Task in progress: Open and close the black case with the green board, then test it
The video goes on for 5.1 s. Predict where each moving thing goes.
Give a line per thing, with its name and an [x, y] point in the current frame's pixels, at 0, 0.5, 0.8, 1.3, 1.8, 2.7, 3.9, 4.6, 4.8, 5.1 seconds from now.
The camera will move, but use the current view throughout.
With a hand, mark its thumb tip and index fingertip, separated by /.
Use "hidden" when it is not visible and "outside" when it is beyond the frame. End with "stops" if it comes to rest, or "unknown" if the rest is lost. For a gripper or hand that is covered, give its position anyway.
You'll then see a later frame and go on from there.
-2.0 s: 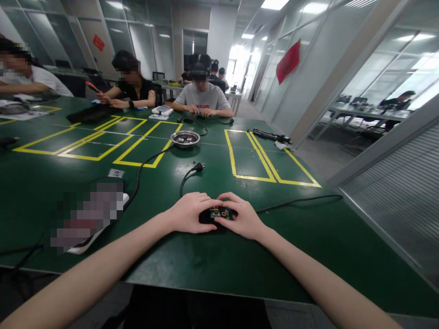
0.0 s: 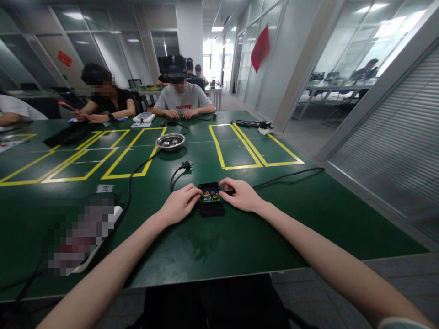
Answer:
green circuit board with power cord: [211, 196] [210, 206] [212, 209] [212, 205] [211, 205] [209, 200] [210, 201] [210, 201] [210, 201] hidden
black plastic case lid: [209, 186] [209, 186] [209, 186] [209, 186] [209, 186] [209, 186] [209, 189] [209, 190] [209, 192] [210, 198]
left hand: [199, 196]/[203, 197] [197, 202]/[198, 206] [200, 206]/[201, 209] [201, 204]/[202, 207] [199, 204]/[202, 208] [198, 200]/[202, 199] [196, 190]/[199, 188] [198, 189]/[197, 187] [198, 191]/[199, 189] [199, 194]/[202, 193]
right hand: [219, 194]/[218, 190] [223, 198]/[227, 205] [222, 201]/[227, 207] [223, 200]/[224, 203] [222, 202]/[226, 206] [216, 202]/[218, 200] [219, 187]/[219, 189] [219, 189]/[220, 190] [219, 192]/[220, 192] [220, 200]/[225, 200]

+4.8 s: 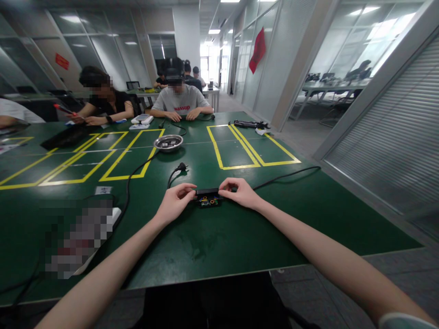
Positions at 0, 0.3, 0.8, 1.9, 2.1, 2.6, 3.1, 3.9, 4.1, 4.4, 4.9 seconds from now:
black plastic case lid: [207, 192] [209, 198] [209, 196] [210, 199] [209, 202] [211, 201] [206, 199] [210, 199] [208, 199] [210, 198] [213, 197]
left hand: [197, 192]/[198, 189] [198, 195]/[200, 193] [201, 200]/[203, 197] [207, 207]/[206, 202] [208, 210]/[207, 204] [210, 210]/[208, 204] [209, 202]/[211, 204] [208, 206]/[208, 200] [208, 204]/[208, 200] [208, 205]/[209, 198] [208, 206]/[213, 194]
right hand: [217, 192]/[219, 192] [219, 200]/[223, 200] [215, 200]/[217, 195] [208, 209]/[207, 200] [209, 212]/[210, 205] [211, 211]/[211, 204] [215, 206]/[206, 197] [212, 205]/[205, 198] [212, 203]/[204, 197] [211, 204]/[203, 194] [211, 198]/[208, 192]

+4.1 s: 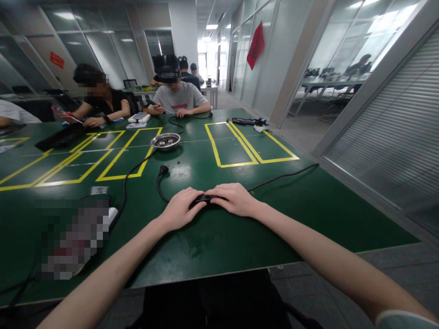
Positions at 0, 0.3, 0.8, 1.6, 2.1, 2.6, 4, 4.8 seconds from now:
black plastic case lid: [206, 197] [207, 196] [211, 195] [214, 206] [224, 172] [265, 143] [267, 152] [267, 152]
black plastic case base: [208, 202] [208, 201] [213, 203] [214, 212] [223, 176] [263, 147] [261, 159] [261, 159]
left hand: [206, 202]/[206, 199] [206, 204]/[207, 196] [206, 205]/[211, 193] [212, 214]/[207, 205] [209, 210]/[215, 196] [208, 209]/[215, 197] [206, 210]/[213, 202] [206, 211]/[211, 205]
right hand: [209, 201]/[202, 195] [209, 203]/[201, 193] [208, 196]/[206, 190] [209, 220]/[215, 210] [224, 168]/[225, 173] [261, 148]/[263, 141] [273, 153]/[273, 158] [261, 160]/[267, 159]

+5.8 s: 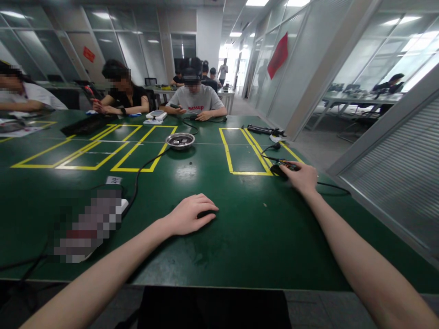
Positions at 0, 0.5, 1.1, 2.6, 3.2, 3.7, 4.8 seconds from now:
green circuit board with power cord: [290, 166] [285, 169] [280, 170] [215, 204] [217, 200] [216, 198] [215, 196]
black plastic case lid: [282, 163] [282, 163] [277, 165] [209, 189] [215, 185] stops
black plastic case base: [276, 171] [276, 171] [273, 172] [215, 218] [217, 212] stops
left hand: [215, 216]/[219, 214] [215, 217]/[218, 216] [215, 216]/[218, 216] [214, 214]/[219, 195] [202, 200]/[205, 201] [201, 199]/[205, 200] [201, 196]/[204, 195]
right hand: [280, 165]/[285, 163] [277, 169]/[281, 167] [272, 172]/[274, 170] [213, 209]/[209, 202] [217, 206]/[211, 194] [216, 207]/[213, 194] [229, 196]/[233, 198]

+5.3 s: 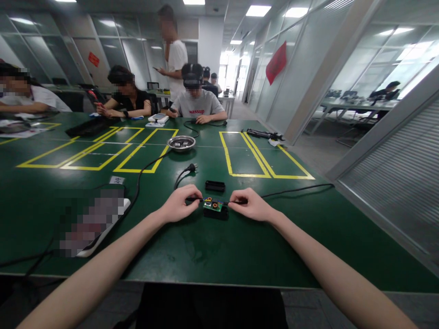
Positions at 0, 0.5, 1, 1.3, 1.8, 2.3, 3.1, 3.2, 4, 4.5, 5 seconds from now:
black plastic case lid: [215, 186] [215, 186] [215, 186] [215, 186] [214, 185] [213, 189] [215, 192] [215, 192] [214, 194] [215, 199] [213, 200]
left hand: [197, 200]/[201, 202] [200, 206]/[204, 206] [203, 202]/[206, 204] [203, 204]/[203, 208] [208, 213]/[210, 189] [209, 212]/[210, 195] [208, 210]/[210, 185] [207, 210]/[209, 184] [208, 210]/[209, 189] [209, 207]/[209, 198] [210, 207]/[211, 198]
right hand: [227, 204]/[234, 208] [230, 207]/[231, 209] [224, 199]/[229, 206] [223, 200]/[228, 206] [224, 196]/[218, 186] [221, 196]/[218, 196] [223, 197]/[217, 188] [222, 197]/[216, 188] [221, 197]/[217, 192] [218, 210]/[215, 202] [216, 207]/[211, 199]

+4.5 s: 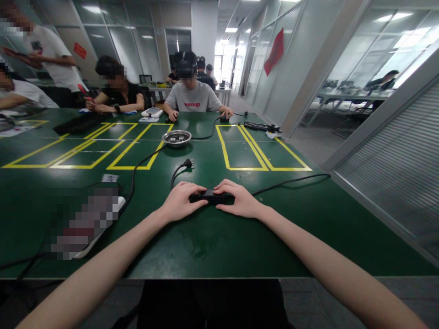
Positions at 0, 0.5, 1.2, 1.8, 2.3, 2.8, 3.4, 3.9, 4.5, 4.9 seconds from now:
black plastic case base: [213, 202] [212, 201] [210, 202] [210, 208] [212, 204] [216, 209] [222, 207] [222, 206] [217, 203] [217, 204]
left hand: [207, 202]/[207, 193] [208, 202]/[210, 193] [208, 196]/[208, 200] [210, 203]/[207, 202] [209, 206]/[209, 199] [211, 212]/[215, 196] [208, 204]/[223, 199] [213, 207]/[221, 198] [212, 204]/[214, 195] [212, 205]/[214, 195]
right hand: [217, 205]/[213, 197] [214, 202]/[209, 194] [212, 208]/[209, 205] [212, 210]/[212, 206] [213, 205]/[213, 200] [214, 200]/[220, 203] [221, 187]/[232, 203] [220, 188]/[226, 203] [216, 206]/[214, 199] [217, 209]/[213, 199]

